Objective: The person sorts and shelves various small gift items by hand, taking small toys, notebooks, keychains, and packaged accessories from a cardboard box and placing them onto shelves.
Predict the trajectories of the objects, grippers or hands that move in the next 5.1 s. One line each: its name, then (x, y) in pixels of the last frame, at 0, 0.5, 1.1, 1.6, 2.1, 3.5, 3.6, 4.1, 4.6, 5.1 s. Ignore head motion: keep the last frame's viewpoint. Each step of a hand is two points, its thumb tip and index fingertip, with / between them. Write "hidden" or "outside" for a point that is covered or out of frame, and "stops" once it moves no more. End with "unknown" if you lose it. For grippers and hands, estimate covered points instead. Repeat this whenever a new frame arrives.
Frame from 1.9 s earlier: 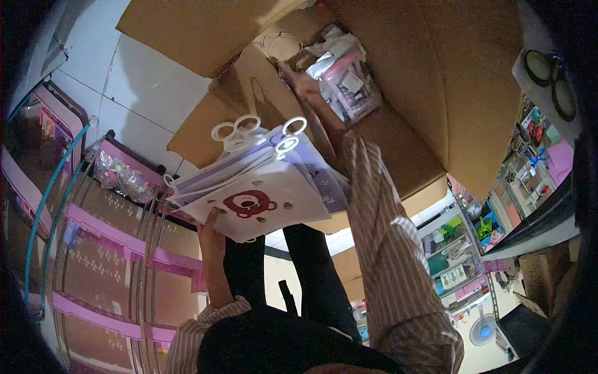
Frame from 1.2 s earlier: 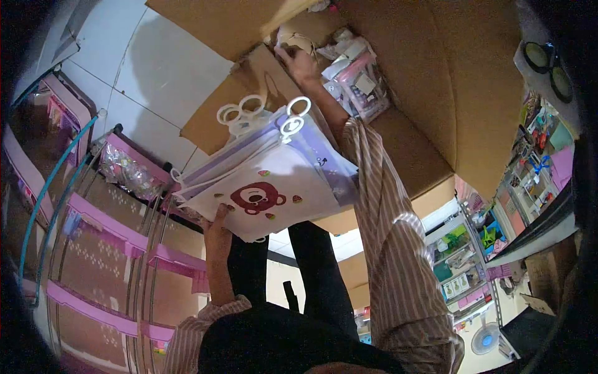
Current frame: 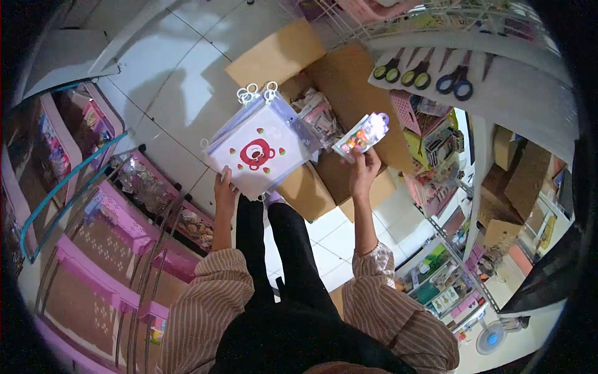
accessory pack with purple header card: (363, 135) outside hidden hidden hidden hidden hidden hidden hidden hidden
left hand: (227, 171)/(225, 168) outside/(174, 362) unknown
right hand: (356, 148)/(351, 142) outside/(233, 365) unknown

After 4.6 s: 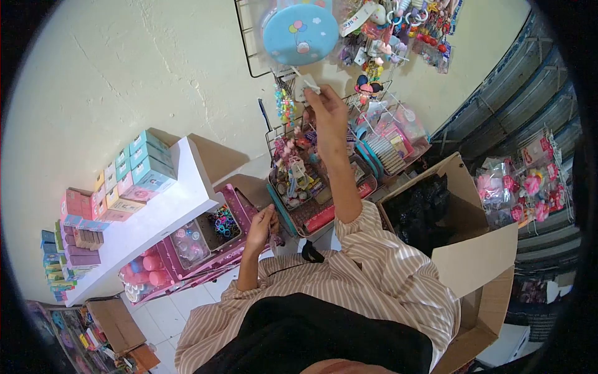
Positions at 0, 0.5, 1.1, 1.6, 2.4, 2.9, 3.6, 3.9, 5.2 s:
accessory pack with purple header card: hidden hidden (290, 199) (316, 186) (366, 165) (408, 117) (393, 86) (403, 81) hidden
beaded charm with white tag: (307, 89) (286, 81) (287, 84) (287, 84) (287, 84) (287, 84) (287, 84) (287, 84) hidden
left hand: (270, 205)/(273, 219) (272, 199)/(273, 214) (278, 168)/(284, 183) (307, 200)/(308, 195) (288, 204)/(294, 203) (291, 203)/(296, 202) (291, 202)/(296, 202) (287, 201)/(293, 202) (266, 241)/(271, 237)
right hand: (308, 91)/(305, 90) (288, 77)/(298, 77) (296, 212)/(299, 197) (325, 181)/(321, 180) (376, 155)/(369, 156) (417, 112)/(410, 110) (401, 78)/(395, 78) (413, 74)/(407, 72) (357, 173)/(355, 170)

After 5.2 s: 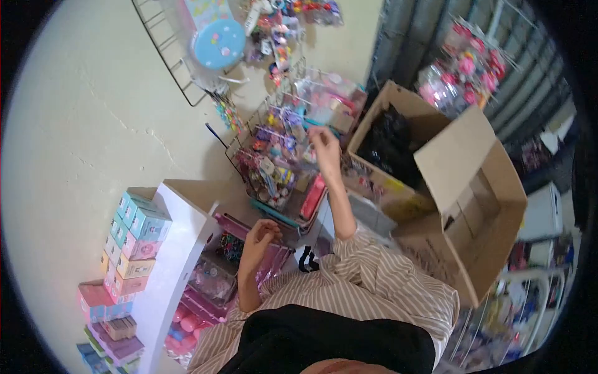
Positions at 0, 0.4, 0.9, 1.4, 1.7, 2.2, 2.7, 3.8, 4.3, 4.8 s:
stack of zip pouches with red bear print: hidden (356, 335) (356, 335) (356, 335) (345, 333) (345, 330) (343, 329) (339, 329) stops
left hand: (273, 232)/(275, 226) (313, 287)/(316, 285) (356, 333)/(359, 335) (340, 335)/(338, 330) (338, 322)/(334, 314) (342, 323)/(340, 315) (340, 319)/(338, 311) (343, 323)/(341, 312) stops
right hand: (313, 134)/(310, 133) (347, 292)/(347, 288) (349, 373)/(348, 373) (344, 358)/(346, 359) (349, 342)/(348, 341) (357, 336)/(359, 334) (344, 341)/(348, 339) (351, 333)/(354, 329) (341, 341)/(342, 342) (344, 338)/(349, 335)

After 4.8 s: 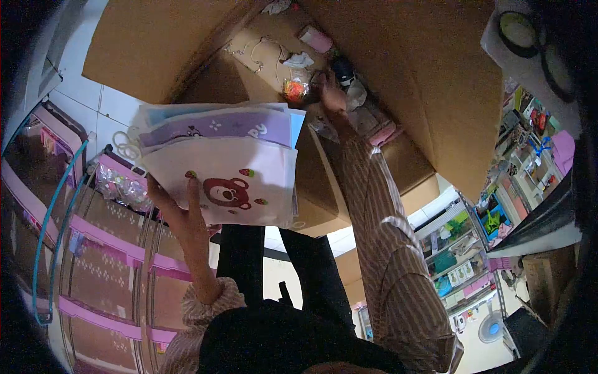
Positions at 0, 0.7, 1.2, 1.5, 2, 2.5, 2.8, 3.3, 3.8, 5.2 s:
stack of zip pouches with red bear print: (226, 176) (227, 176) (240, 164) stops
small charm with white tag: hidden (362, 111) (379, 293) outside hidden hidden hidden hidden hidden hidden
left hand: (192, 180)/(154, 169) (188, 197)/(149, 184) (317, 361)/(302, 359) outside unknown
right hand: (324, 90)/(324, 73) (353, 107)/(343, 105) (369, 305)/(365, 289) outside unknown

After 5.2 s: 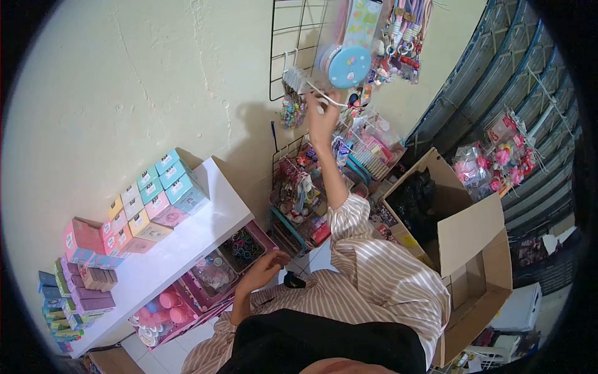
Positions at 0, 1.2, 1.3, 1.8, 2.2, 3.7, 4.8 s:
left hand: (279, 267)/(286, 257) (271, 280)/(274, 269) (270, 281)/(272, 271) (258, 288)/(260, 279) (255, 294)/(257, 284) outside (292, 358)/(288, 355)
right hand: (310, 95)/(317, 90) (295, 97)/(308, 95) (297, 99)/(311, 97) (302, 88)/(313, 87) (306, 102)/(318, 100) outside outside

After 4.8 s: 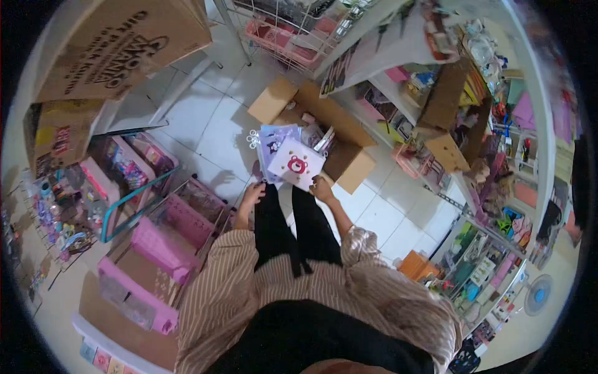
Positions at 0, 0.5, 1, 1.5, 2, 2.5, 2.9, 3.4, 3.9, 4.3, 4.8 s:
stack of zip pouches with red bear print: (291, 161) (289, 161) (284, 155) stops
translucent Kuromi zip pouch: (312, 136) (312, 136) (312, 136) (312, 136) (312, 136) (312, 136) (312, 136) (309, 131) (317, 135) (325, 139) (299, 168)
left hand: (265, 184)/(264, 186) (287, 179)/(280, 177) (269, 165)/(264, 163) (271, 157)/(265, 155) (271, 162)/(265, 157) (271, 161)/(267, 159) (269, 158)/(267, 161) (266, 156)/(264, 157) stops
right hand: (309, 186)/(313, 178) (311, 163)/(316, 153) (305, 162)/(309, 163) (305, 167)/(304, 167) (306, 167)/(305, 165) (314, 139)/(312, 138) (304, 140)/(304, 141) (313, 144)/(310, 139) (306, 142)/(306, 139) (342, 139)/(344, 141) (310, 149)/(310, 151)

